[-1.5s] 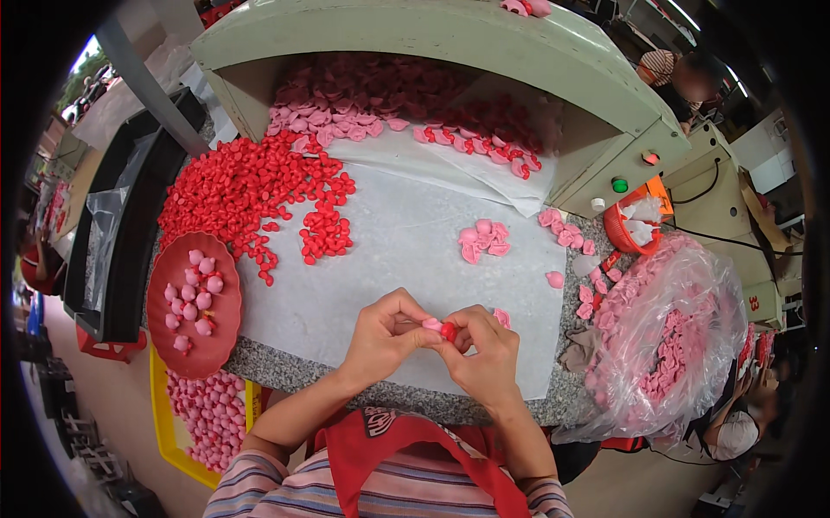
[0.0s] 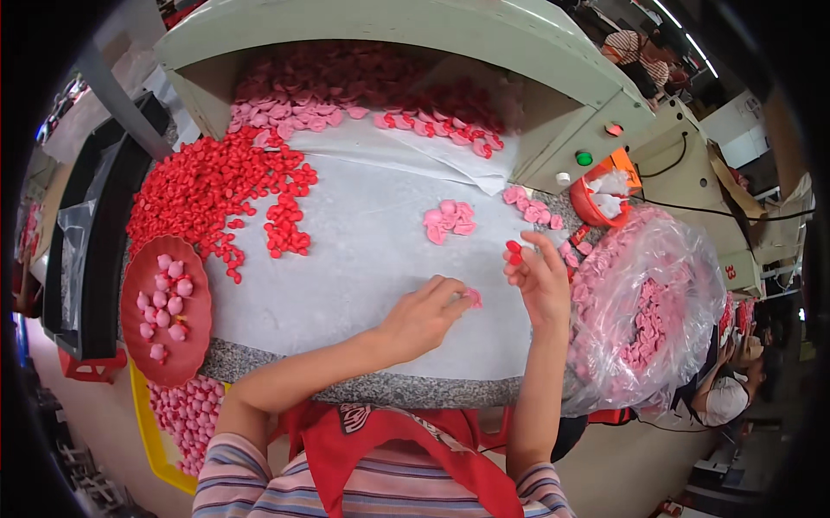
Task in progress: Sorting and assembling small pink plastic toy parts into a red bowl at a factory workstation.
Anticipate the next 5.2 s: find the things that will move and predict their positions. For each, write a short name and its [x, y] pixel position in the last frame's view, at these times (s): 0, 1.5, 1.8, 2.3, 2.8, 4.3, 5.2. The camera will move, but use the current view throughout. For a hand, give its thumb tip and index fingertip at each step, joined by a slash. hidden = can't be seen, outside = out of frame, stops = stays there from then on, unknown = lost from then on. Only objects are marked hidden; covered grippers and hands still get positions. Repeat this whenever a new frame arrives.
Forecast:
pink plastic shell: [472, 298] [430, 310] [426, 311] [465, 215] hidden hidden hidden
small red plastic part: [514, 253] [446, 318] [441, 318] [475, 216] hidden hidden hidden
left hand: [447, 309]/[461, 296] [432, 326]/[437, 301] [430, 326]/[430, 310] [461, 218]/[461, 207] [446, 136]/[448, 126] [417, 219]/[418, 204] [326, 294]/[321, 246]
right hand: [519, 249]/[513, 239] [435, 335]/[442, 315] [425, 323]/[443, 309] [458, 241]/[482, 215] [412, 266]/[414, 257] [429, 299]/[430, 282] [396, 282]/[385, 254]

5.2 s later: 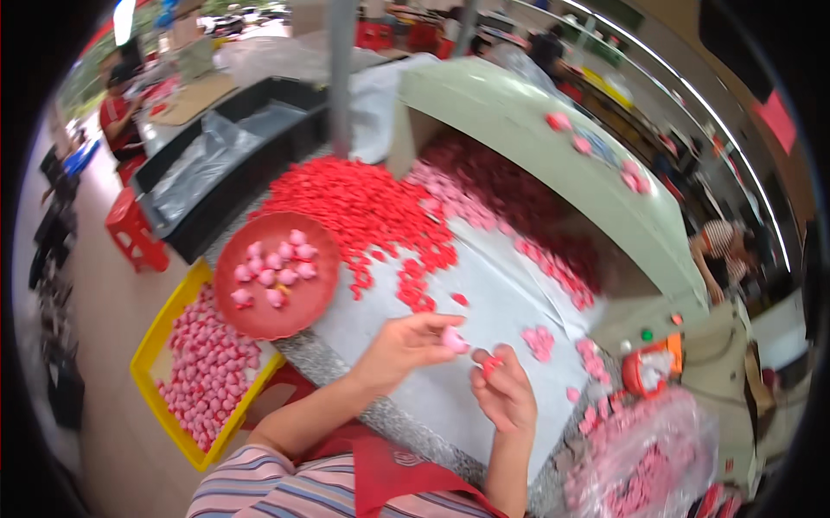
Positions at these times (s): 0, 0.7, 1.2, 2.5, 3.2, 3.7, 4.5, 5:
pink plastic shell: [454, 341] [465, 366] [466, 375] [471, 362] [535, 358] hidden hidden hidden
small red plastic part: [490, 368] [477, 370] [477, 382] [481, 366] [544, 364] hidden hidden hidden
pink plastic shell: hidden hidden hidden hidden hidden hidden [521, 350] [503, 376]
small red plastic part: [459, 299] [459, 299] [459, 299] [459, 299] [459, 299] [488, 330] [541, 389] [537, 381]
left hand: [450, 352]/[462, 319] [453, 375]/[467, 362] [459, 381]/[471, 364] [468, 363]/[475, 353] [536, 358]/[537, 353] [559, 272]/[566, 264] [518, 346]/[527, 339] [501, 365]/[512, 360]
right hand: [498, 370]/[499, 348] [471, 381]/[483, 352] [458, 392]/[478, 382] outside/[530, 507] [526, 370]/[547, 361] [481, 348]/[486, 336] [540, 392]/[539, 377] [529, 385]/[539, 366]

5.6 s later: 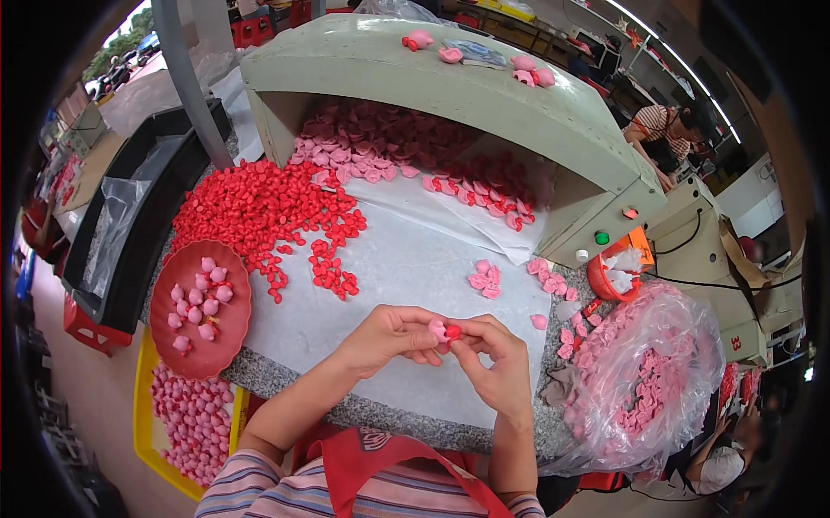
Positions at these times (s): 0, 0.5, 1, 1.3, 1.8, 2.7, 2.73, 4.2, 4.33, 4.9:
pink plastic shell: [438, 330] [441, 336] [442, 327] [501, 260] hidden hidden hidden hidden hidden hidden
small red plastic part: [453, 333] [455, 339] [458, 332] [514, 259] hidden hidden hidden hidden hidden hidden
pink plastic shell: hidden hidden hidden hidden hidden [475, 288] [474, 289] [445, 339] [445, 340] [445, 330]
left hand: [435, 335]/[447, 319] [441, 340]/[439, 330] [444, 334]/[441, 324] [501, 261]/[496, 254] [439, 177]/[438, 166] [472, 293]/[477, 279] [471, 294]/[475, 281] [442, 352]/[451, 329] [443, 347]/[449, 324] [445, 344]/[447, 329]
right hand: [452, 347]/[452, 322] [436, 342]/[452, 333] [442, 335]/[456, 328] [492, 300]/[514, 282] [391, 314]/[389, 302] [470, 340]/[480, 333] [471, 338]/[481, 332] [452, 355]/[460, 339] [452, 357]/[461, 340] [437, 344]/[461, 335]

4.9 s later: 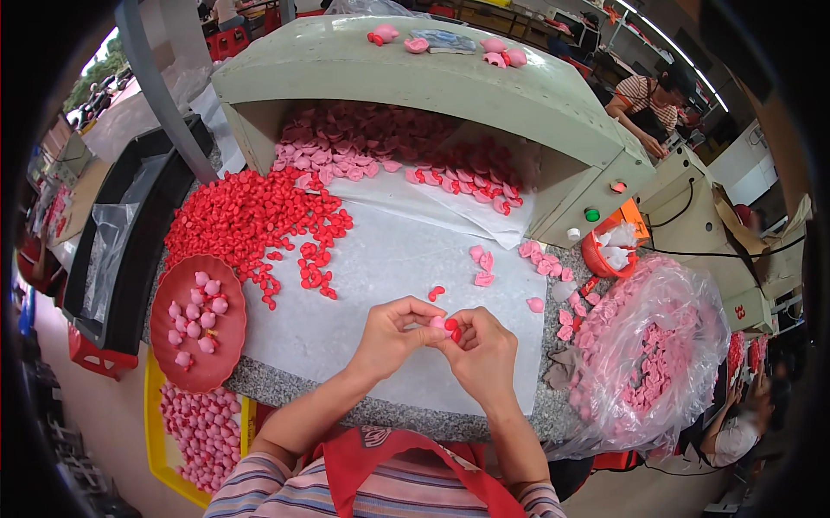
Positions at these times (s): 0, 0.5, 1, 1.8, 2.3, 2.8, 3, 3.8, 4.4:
pink plastic shell: [437, 324] [459, 313] hidden hidden hidden hidden hidden hidden hidden
small red plastic part: [451, 328] [473, 318] hidden hidden hidden hidden hidden hidden hidden
pink plastic shell: [484, 278] [484, 278] [484, 278] [484, 278] [482, 285] [439, 315] [440, 317] [441, 331] [443, 333]
small red plastic part: hidden hidden hidden [478, 326] [498, 325] [451, 319] [455, 319] [460, 331] [457, 338]
left hand: [439, 338]/[440, 323] [462, 314]/[460, 303] [490, 209]/[495, 201] [446, 286]/[452, 274] [478, 285]/[485, 273] [434, 320]/[438, 304] [434, 319]/[438, 305] [431, 340]/[434, 321] [440, 340]/[440, 319]
right hand: [431, 339]/[454, 327] [456, 315]/[473, 305] [442, 316]/[447, 303] [479, 323]/[475, 307] [509, 321]/[501, 310] [456, 318]/[452, 306] [454, 323]/[452, 307] [457, 342]/[464, 321] [446, 351]/[458, 331]

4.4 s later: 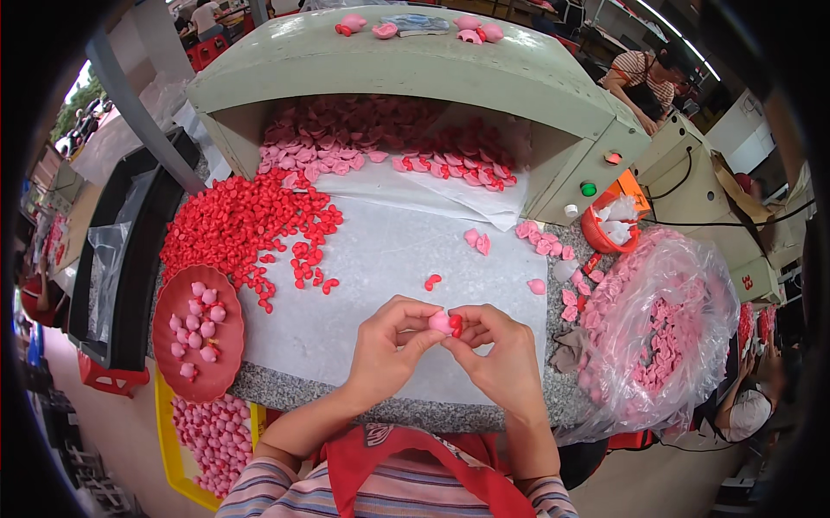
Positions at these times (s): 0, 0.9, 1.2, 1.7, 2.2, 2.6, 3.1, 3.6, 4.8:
pink plastic shell: [440, 321] [463, 264] hidden hidden hidden hidden hidden hidden hidden
small red plastic part: [455, 325] [474, 266] hidden hidden hidden hidden hidden hidden hidden
pink plastic shell: [482, 243] [482, 243] [482, 243] [482, 243] [474, 269] [467, 290] [436, 316] [441, 324] [448, 328]
small red plastic part: hidden hidden hidden [334, 287] [500, 309] [481, 299] [450, 317] [454, 330] [462, 333]
left hand: [437, 329]/[436, 307] [459, 262]/[456, 255] [458, 147]/[459, 140] [304, 224]/[302, 213] [478, 247]/[486, 241] [466, 298]/[473, 281] [429, 322]/[436, 302] [442, 333]/[442, 321] [452, 335]/[448, 320]
right hand: [444, 340]/[455, 319] [456, 276]/[472, 255] [447, 269]/[452, 251] [346, 286]/[344, 276] [496, 310]/[495, 297] [472, 304]/[477, 289] [445, 328]/[451, 312] [449, 338]/[449, 326] [450, 332]/[462, 322]

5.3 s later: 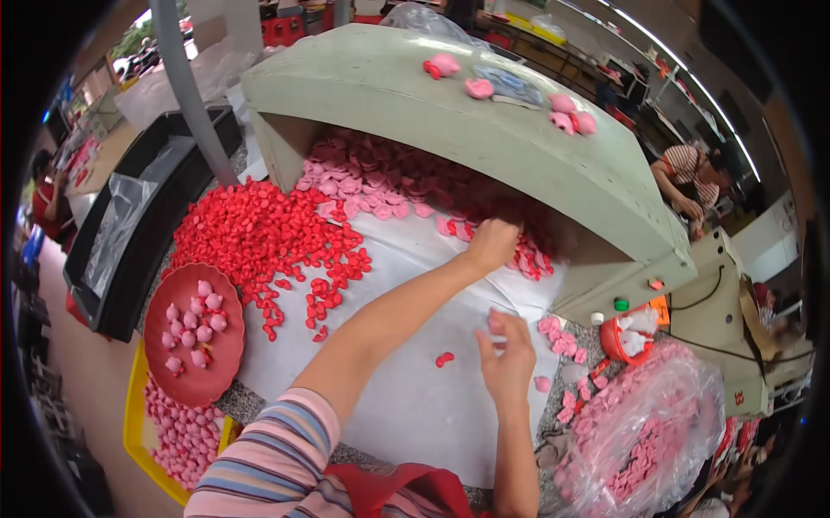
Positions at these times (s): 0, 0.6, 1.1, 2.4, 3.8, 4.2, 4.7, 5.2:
handful of pink plastic shells: hidden hidden hidden [415, 353] [408, 371] stops
left hand: [514, 240]/[519, 233] [441, 192]/[440, 161] [444, 172]/[448, 159] [467, 194]/[471, 170] [498, 186]/[501, 168] [480, 162]/[477, 144] [430, 185]/[438, 176] [415, 335]/[442, 326]
right hand: [479, 333]/[499, 309] [424, 398]/[428, 382] [461, 405]/[464, 393] [418, 379]/[436, 355] [489, 369]/[491, 361] [489, 371]/[489, 364] [482, 374]/[483, 366] [484, 341]/[486, 328]

